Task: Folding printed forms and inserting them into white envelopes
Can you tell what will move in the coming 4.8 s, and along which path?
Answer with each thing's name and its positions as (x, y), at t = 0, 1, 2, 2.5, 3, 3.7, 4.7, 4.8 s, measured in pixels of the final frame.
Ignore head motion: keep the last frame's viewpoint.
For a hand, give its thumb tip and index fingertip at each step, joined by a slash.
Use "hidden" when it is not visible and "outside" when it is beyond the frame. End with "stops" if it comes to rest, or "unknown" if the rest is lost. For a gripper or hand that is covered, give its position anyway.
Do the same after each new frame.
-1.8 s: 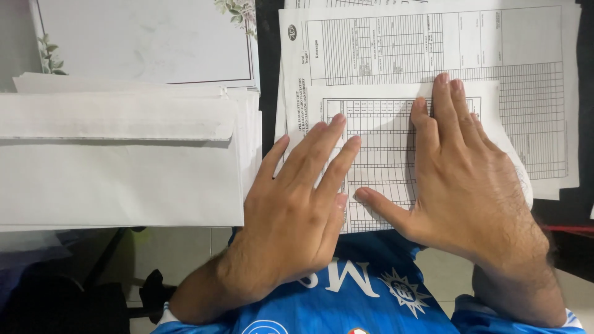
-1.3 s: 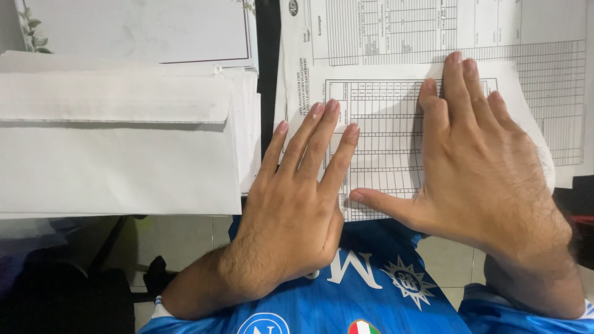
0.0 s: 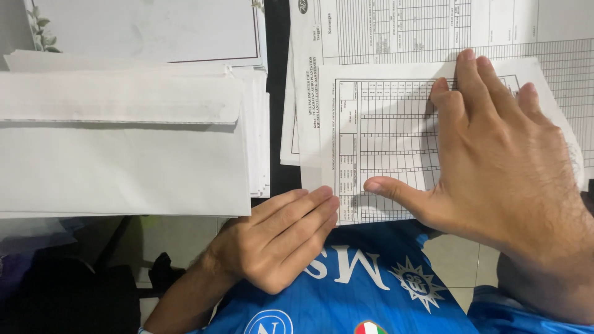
printed form being folded: (447, 142) (477, 160) (474, 163) (469, 169) (450, 176) (447, 217) (494, 284) (483, 269)
left hand: (339, 216)/(334, 215) (359, 251)/(363, 234) (349, 251)/(357, 236) (352, 275)/(352, 251) (347, 279)/(347, 249) (346, 296)/(347, 278) (441, 275)/(416, 210) (433, 260)/(410, 196)
right hand: (369, 194)/(448, 85) (375, 251)/(379, 259) (374, 241)/(369, 233) (414, 254)/(409, 248) (522, 256)/(527, 256) (574, 278)/outside outside (571, 206)/(586, 190)

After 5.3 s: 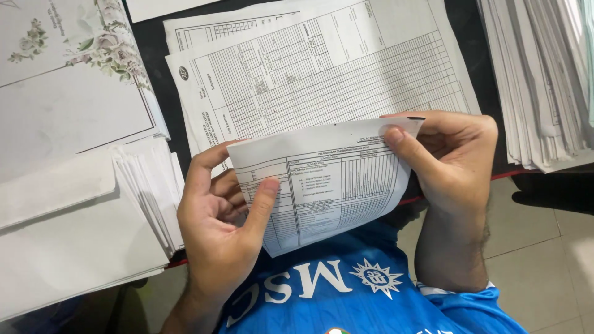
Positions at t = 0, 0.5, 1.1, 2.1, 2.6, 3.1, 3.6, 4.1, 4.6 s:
printed form being folded: (325, 184) (320, 186) (319, 185) (361, 121) (361, 127) (351, 122) (307, 128) (323, 171) (331, 172)
left hand: (275, 184)/(243, 149) (271, 183)/(237, 150) (255, 175)/(247, 160) (262, 178)/(247, 156) (352, 243)/(350, 199) (334, 220)/(338, 210) (290, 233)/(287, 217) (268, 247)/(271, 246) (259, 234)/(263, 228)
right hand: (389, 134)/(385, 120) (376, 143)/(385, 113) (381, 139)/(385, 117) (460, 77)/(484, 69) (448, 92)/(463, 69) (442, 105)/(450, 81) (439, 129)/(441, 107) (426, 205)/(409, 194) (449, 216)/(426, 200)

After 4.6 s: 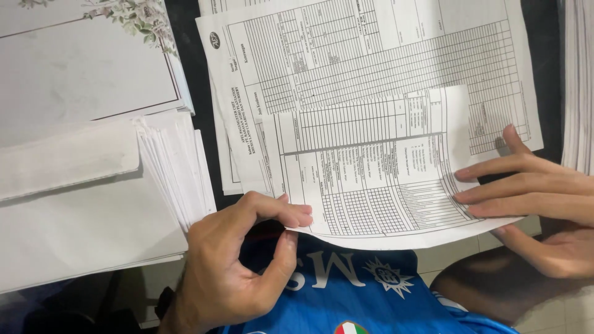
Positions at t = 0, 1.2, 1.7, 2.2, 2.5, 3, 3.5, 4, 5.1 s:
printed form being folded: (371, 169) (389, 184) (393, 181) (413, 186) (410, 207) (389, 201) (392, 202) (385, 200) (390, 177)
left hand: (291, 232)/(297, 225) (375, 263)/(351, 211) (376, 167)/(362, 99) (362, 156)/(372, 134) (367, 212)/(367, 174) (341, 204)/(374, 149) (348, 203)/(389, 147) (350, 188)/(383, 133) (318, 170)/(317, 136)
right hand: (491, 229)/(467, 209) (526, 166)/(484, 165) (504, 163)/(478, 161) (526, 152)/(507, 148) (512, 139)/(502, 138) (440, 146)/(470, 125) (444, 150)/(446, 136) (441, 132)/(440, 131) (508, 100)/(502, 104)

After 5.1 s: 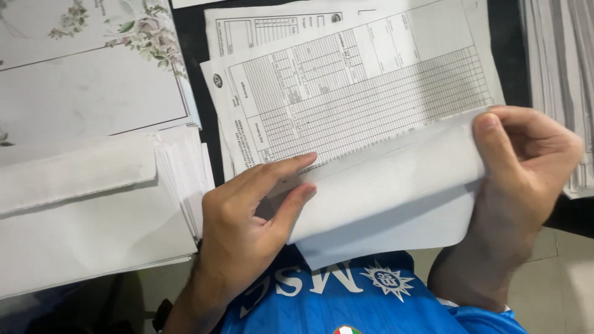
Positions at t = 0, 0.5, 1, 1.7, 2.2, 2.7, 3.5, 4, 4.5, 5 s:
printed form being folded: (381, 190) (379, 189) (379, 191) (369, 190) (358, 189) (359, 180) (353, 177) (344, 175) (333, 178) (331, 180)
left hand: (315, 189)/(313, 159) (309, 179)/(307, 156) (308, 174)/(308, 154) (301, 156)/(301, 139) (298, 151)/(299, 134) (294, 140)/(294, 118) (281, 140)/(289, 121) (295, 186)/(291, 134) (297, 186)/(287, 144) (283, 184)/(288, 145)
right hand: (477, 116)/(474, 119) (474, 113)/(478, 116) (465, 117)/(466, 121) (452, 119)/(459, 112) (448, 124)/(423, 109) (444, 115)/(414, 99) (424, 112)/(401, 106) (401, 147)/(394, 122) (361, 176)/(360, 119) (318, 184)/(370, 124)

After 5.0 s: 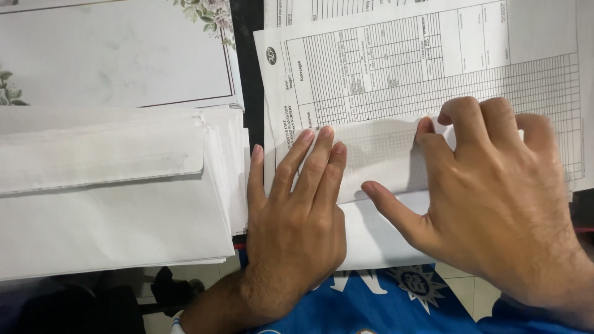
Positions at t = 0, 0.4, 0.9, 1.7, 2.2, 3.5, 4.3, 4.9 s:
printed form being folded: (385, 193) (379, 197) (387, 199) (409, 193) (405, 191) (408, 184) (416, 182) (408, 176)
left hand: (329, 191)/(341, 147) (315, 201)/(342, 148) (314, 201)/(340, 151) (315, 199)/(344, 150) (342, 191)/(347, 147) (348, 204)/(336, 162) (351, 201)/(337, 159) (361, 192)/(349, 155)
right hand: (366, 194)/(436, 134) (330, 196)/(446, 186) (367, 199)/(472, 177) (355, 231)/(375, 140) (358, 211)/(363, 149) (416, 192)/(443, 131) (413, 192)/(444, 128) (402, 197)/(441, 133)

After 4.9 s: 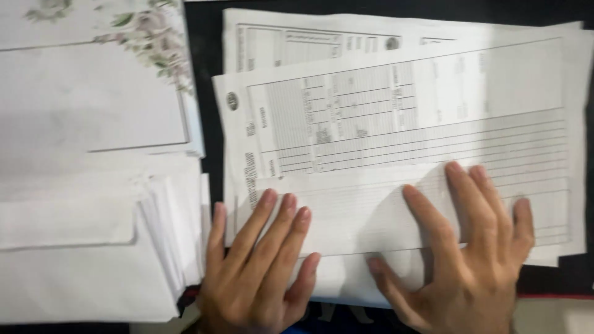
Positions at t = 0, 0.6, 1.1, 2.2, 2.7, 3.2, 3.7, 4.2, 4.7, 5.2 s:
printed form being folded: (371, 239) (357, 244) (363, 247) (365, 254) (367, 253) (369, 246) (378, 244) (378, 245) (373, 243) (372, 242)
left hand: (316, 257)/(309, 213) (301, 258)/(295, 215) (278, 257)/(292, 210) (290, 243)/(312, 209) (296, 245)/(313, 208) stops
right hand: (368, 256)/(412, 191) (365, 254)/(413, 197) (367, 261)/(415, 201) (343, 243)/(387, 184) (319, 247)/(390, 181) (369, 242)/(406, 182) (449, 240)/(457, 199) (398, 239)/(463, 197) (377, 217)/(463, 207) (446, 241)/(467, 187)

